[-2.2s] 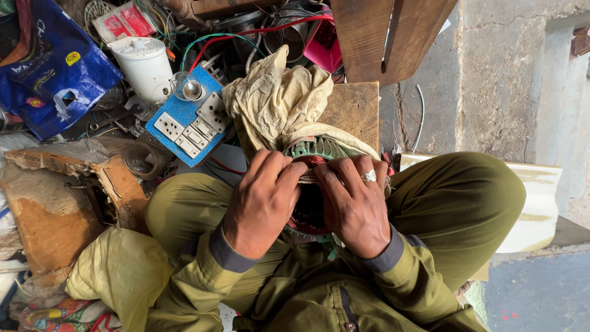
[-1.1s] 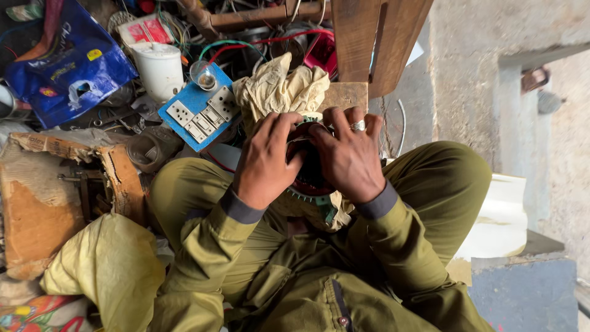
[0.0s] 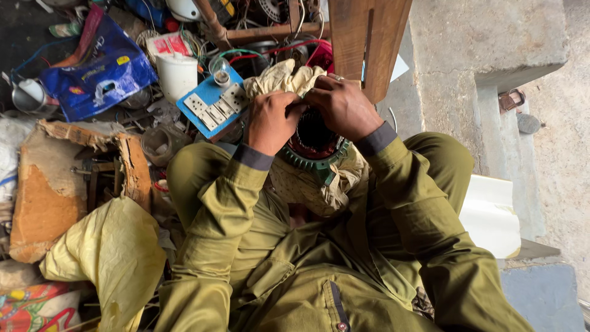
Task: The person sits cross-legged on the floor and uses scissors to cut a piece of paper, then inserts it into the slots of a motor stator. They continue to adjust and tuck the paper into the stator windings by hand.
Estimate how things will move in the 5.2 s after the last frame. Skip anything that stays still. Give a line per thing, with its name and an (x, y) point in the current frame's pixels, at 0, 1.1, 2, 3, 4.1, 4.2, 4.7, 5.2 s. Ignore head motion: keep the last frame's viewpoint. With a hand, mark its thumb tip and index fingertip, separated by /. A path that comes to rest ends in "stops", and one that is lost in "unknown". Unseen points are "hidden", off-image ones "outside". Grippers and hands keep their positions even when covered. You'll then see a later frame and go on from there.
cream insulation paper strip: hidden (307, 95) (306, 99) (295, 102) hidden hidden (291, 108) hidden
left hand: (301, 104)/(297, 100) (310, 101)/(307, 76) (308, 108)/(306, 92) (299, 107)/(290, 93) (291, 114)/(285, 116) (292, 115)/(286, 116) (295, 121)/(285, 98) (291, 125)/(284, 111)
right hand: (312, 101)/(305, 96) (322, 103)/(320, 88) (319, 104)/(321, 88) (313, 96)/(309, 91) (311, 102)/(302, 96) (311, 104)/(303, 97) (307, 106)/(295, 92) (309, 113)/(291, 91)

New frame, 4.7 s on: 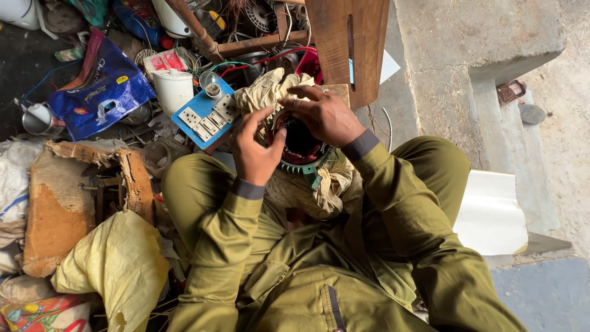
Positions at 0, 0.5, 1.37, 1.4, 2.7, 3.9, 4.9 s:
left hand: (282, 130)/(270, 108) (278, 133)/(271, 120) (276, 142)/(270, 124) (278, 141)/(272, 125) (292, 129)/(283, 98) (281, 126)/(289, 112) (276, 126)/(283, 110)
right hand: (293, 116)/(281, 102) (295, 122)/(277, 102) (288, 137)/(269, 106) (288, 141)/(268, 108) (306, 128)/(296, 101) (296, 121)/(300, 108) (288, 127)/(293, 98)

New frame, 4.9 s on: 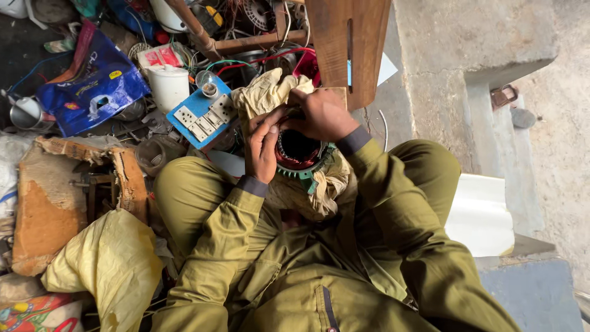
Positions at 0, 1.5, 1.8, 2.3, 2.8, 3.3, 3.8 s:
cream insulation paper strip: hidden (275, 130) (277, 125) (283, 121) (280, 128) (281, 123) (282, 120)
left hand: (275, 127)/(282, 110) (267, 146)/(262, 130) (276, 144)/(269, 124) (286, 114)/(281, 99) (293, 117)/(290, 112) (299, 111)/(295, 108) (296, 115)/(294, 110)
right hand: (287, 128)/(293, 99) (310, 191)/(309, 152) (313, 183)/(309, 150) (305, 186)/(306, 151) stops

